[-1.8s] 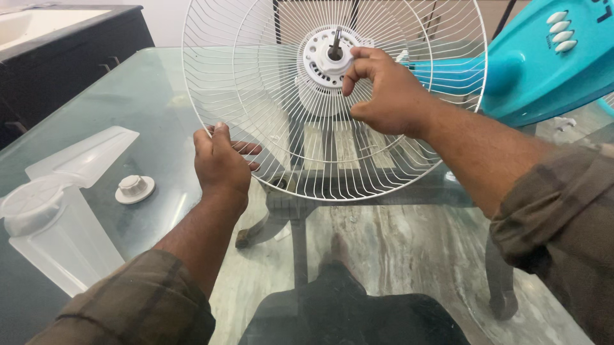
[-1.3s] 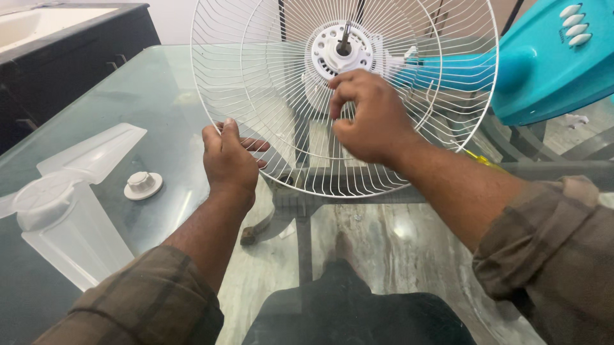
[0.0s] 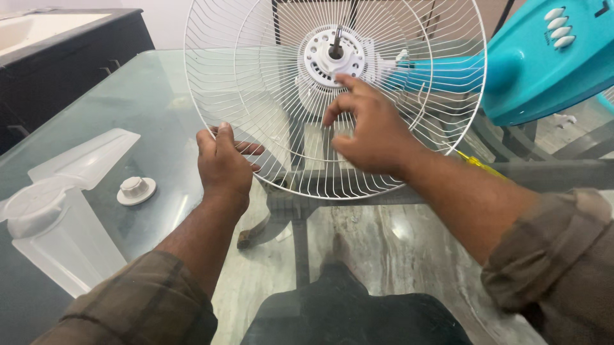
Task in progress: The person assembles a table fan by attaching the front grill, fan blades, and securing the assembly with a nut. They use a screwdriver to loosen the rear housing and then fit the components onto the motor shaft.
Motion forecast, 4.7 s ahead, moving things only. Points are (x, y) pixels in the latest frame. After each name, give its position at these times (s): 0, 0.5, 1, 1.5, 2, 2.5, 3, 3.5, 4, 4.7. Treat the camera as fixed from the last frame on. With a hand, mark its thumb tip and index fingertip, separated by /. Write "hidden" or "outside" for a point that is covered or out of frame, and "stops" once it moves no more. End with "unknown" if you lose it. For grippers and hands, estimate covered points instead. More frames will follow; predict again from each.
teal table fan with white wire grille: (372, 61) (371, 44) (369, 59) (370, 61) stops
yellow-handled screwdriver: (483, 167) (483, 167) (483, 167) (483, 167) (471, 158) (466, 159) (460, 176) (458, 177) (456, 181) (406, 79)
left hand: (223, 125)/(230, 129) (222, 126)/(228, 130) (223, 126)/(226, 129) (221, 126)/(227, 130) (220, 124)/(228, 130) (223, 126)/(229, 132) (222, 127)/(228, 131) (216, 129)/(221, 131) (236, 143)/(215, 139) (320, 101)/(301, 84)
right hand: (345, 142)/(332, 128) (360, 116)/(350, 102) (344, 137)/(337, 120) (365, 134)/(360, 119) (456, 162)/(468, 141) (465, 105)/(447, 127) (440, 130)/(433, 128) (447, 124)/(442, 130) (445, 128)/(450, 134) (364, 103)/(374, 89)

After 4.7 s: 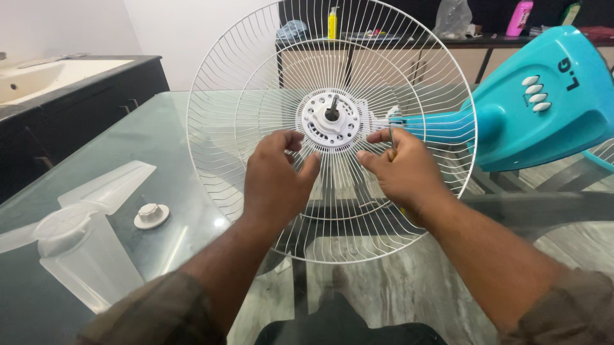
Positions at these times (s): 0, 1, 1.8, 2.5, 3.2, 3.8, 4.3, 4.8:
yellow-handled screwdriver: (393, 149) (381, 137) (376, 136) (380, 140) (383, 136) (384, 134) (383, 138) (384, 142)
left hand: (319, 155)/(301, 139) (339, 141)/(310, 125) (324, 132)/(301, 112) (349, 133)/(306, 114) (336, 139)/(307, 55) (349, 140)/(303, 111) (355, 127)/(310, 113) (359, 123)/(308, 110)
right hand: (359, 156)/(368, 142) (348, 155)/(368, 113) (353, 155)/(365, 116) (355, 159)/(365, 122) stops

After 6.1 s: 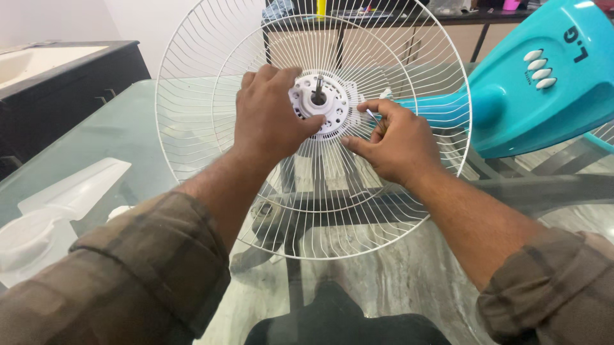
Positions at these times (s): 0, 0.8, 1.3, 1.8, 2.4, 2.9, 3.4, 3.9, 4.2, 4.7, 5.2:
teal table fan with white wire grille: (356, 103) (356, 101) (357, 102) (357, 100) (358, 101) (356, 104) (351, 106) (351, 110) stops
white grille lock nut: (318, 102) (318, 101) (319, 102) (322, 100) (322, 100) (307, 87) stops
yellow-handled screwdriver: (377, 122) (377, 118) (376, 123) (374, 120) (378, 121) (386, 124) (468, 133) (446, 201) (445, 189) (438, 174) (421, 182)
left hand: (319, 122)/(295, 74) (308, 117)/(308, 80) (342, 128)/(302, 91) (337, 109)/(311, 98) (323, 118)/(294, 27) (258, 131)/(238, 97) (200, 151)/(170, 150) (187, 149)/(198, 148) (166, 109)/(184, 116) (166, 92)/(179, 99) (126, 106)/(167, 130)
right hand: (344, 145)/(363, 113) (344, 145)/(365, 112) (344, 145)/(364, 113) (343, 145)/(364, 113) (346, 146)/(366, 116) (356, 145)/(375, 112) (430, 136)/(456, 136) (432, 143)/(429, 146) (443, 109)/(430, 132) (483, 82)/(429, 124) (496, 119)/(420, 145)

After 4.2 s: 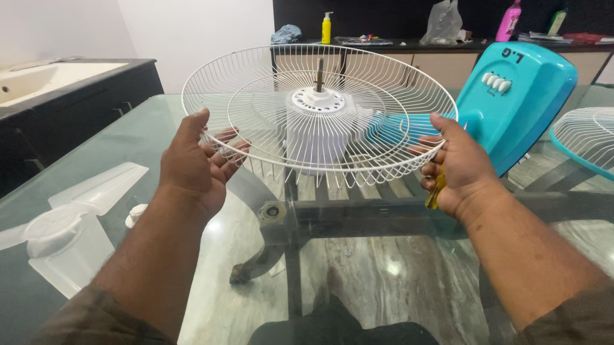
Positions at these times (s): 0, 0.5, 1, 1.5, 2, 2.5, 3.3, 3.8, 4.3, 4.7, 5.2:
yellow-handled screwdriver: (437, 188) (430, 173) (416, 183) (381, 202) (369, 205) (357, 224) (345, 245) (309, 249) (318, 251) (326, 241) (375, 224)
translucent three-blade fan rotor: (54, 228) (54, 228) (54, 228) (54, 228) (54, 228) (54, 228) (54, 228) (54, 228) (54, 228) (77, 235) (61, 201)
white blade cap nut: (136, 215) (136, 215) (136, 215) (136, 215) (136, 215) (153, 213) (186, 184) (250, 216) (274, 219) (288, 210) (354, 192)
left hand: (201, 112)/(211, 120) (205, 96)/(208, 106) (172, 107)/(195, 132) (161, 137)/(201, 151) (161, 181)/(144, 175) (165, 217)/(146, 201) (188, 180)/(182, 171) (193, 206)/(171, 181) (71, 235)/(19, 260) (83, 260)/(53, 278) (58, 211)/(54, 209)
right hand: (434, 118)/(423, 138) (465, 94)/(422, 131) (480, 127)/(415, 150) (421, 151)/(376, 171) (403, 160)/(355, 175) (343, 174)/(339, 189) (289, 202)/(292, 211) (254, 202)/(256, 214) (282, 203)/(280, 217) (296, 196)/(294, 212) (365, 180)/(357, 190)

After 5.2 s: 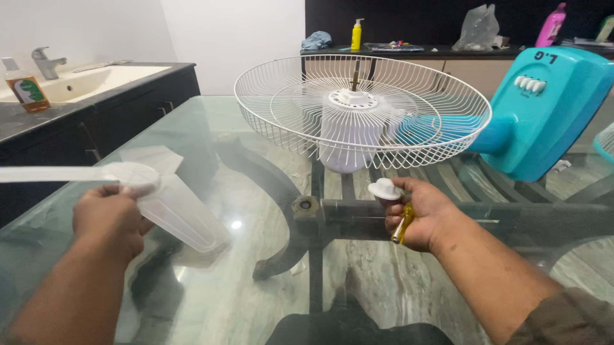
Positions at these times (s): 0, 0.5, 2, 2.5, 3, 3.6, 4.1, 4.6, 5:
yellow-handled screwdriver: (404, 221) (469, 201) (481, 226) (482, 229) (481, 227) (482, 228) (482, 230) (486, 229) (519, 221)
translucent three-blade fan rotor: (132, 179) outside (382, 32) (383, 39) (380, 44) (375, 72) (395, 82) (399, 84) (388, 89)
white blade cap nut: (385, 189) (475, 167) (481, 192) (480, 195) (477, 193) (477, 196) (477, 196) (479, 194) (531, 187)
left hand: (127, 188)/(123, 188) (206, 11)/(206, 5) (331, 5)/(339, 20) (332, 25)/(340, 39) (332, 35)/(340, 47) (333, 66)/(326, 73) (363, 88)/(357, 70) (349, 75)/(335, 53) (253, 80)/(232, 89)
right hand: (396, 179)/(387, 188) (486, 162)/(477, 167) (492, 184)/(479, 192) (488, 184)/(476, 192) (486, 184)/(475, 190) (485, 185)/(476, 192) (488, 187)/(478, 193) (492, 189)/(479, 192) (542, 164)/(533, 177)

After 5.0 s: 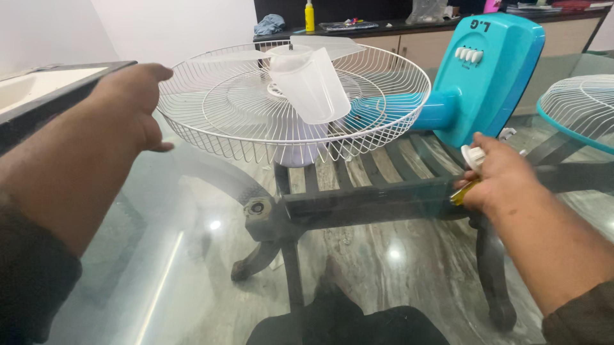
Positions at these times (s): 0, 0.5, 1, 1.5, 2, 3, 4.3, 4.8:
yellow-handled screwdriver: (466, 192) (524, 140) (529, 140) (532, 143) (535, 150) (490, 181) hidden hidden
white blade cap nut: (473, 157) (527, 88) (534, 86) (533, 91) (536, 106) (502, 133) (303, 186) (325, 201)
left hand: (165, 70)/(147, 83) (174, 104)/(190, 116) (183, 109)/(194, 117) (190, 113)/(200, 118) (194, 123)/(195, 125) (207, 149)/(207, 155) (320, 199)/(301, 184) (330, 215)/(320, 183)
right hand: (483, 133)/(475, 146) (519, 57)/(550, 69) (535, 59)/(545, 67) (533, 61)/(537, 75) (553, 50)/(545, 82) (524, 107)/(509, 126) (346, 211)/(349, 179) (331, 227)/(340, 189)

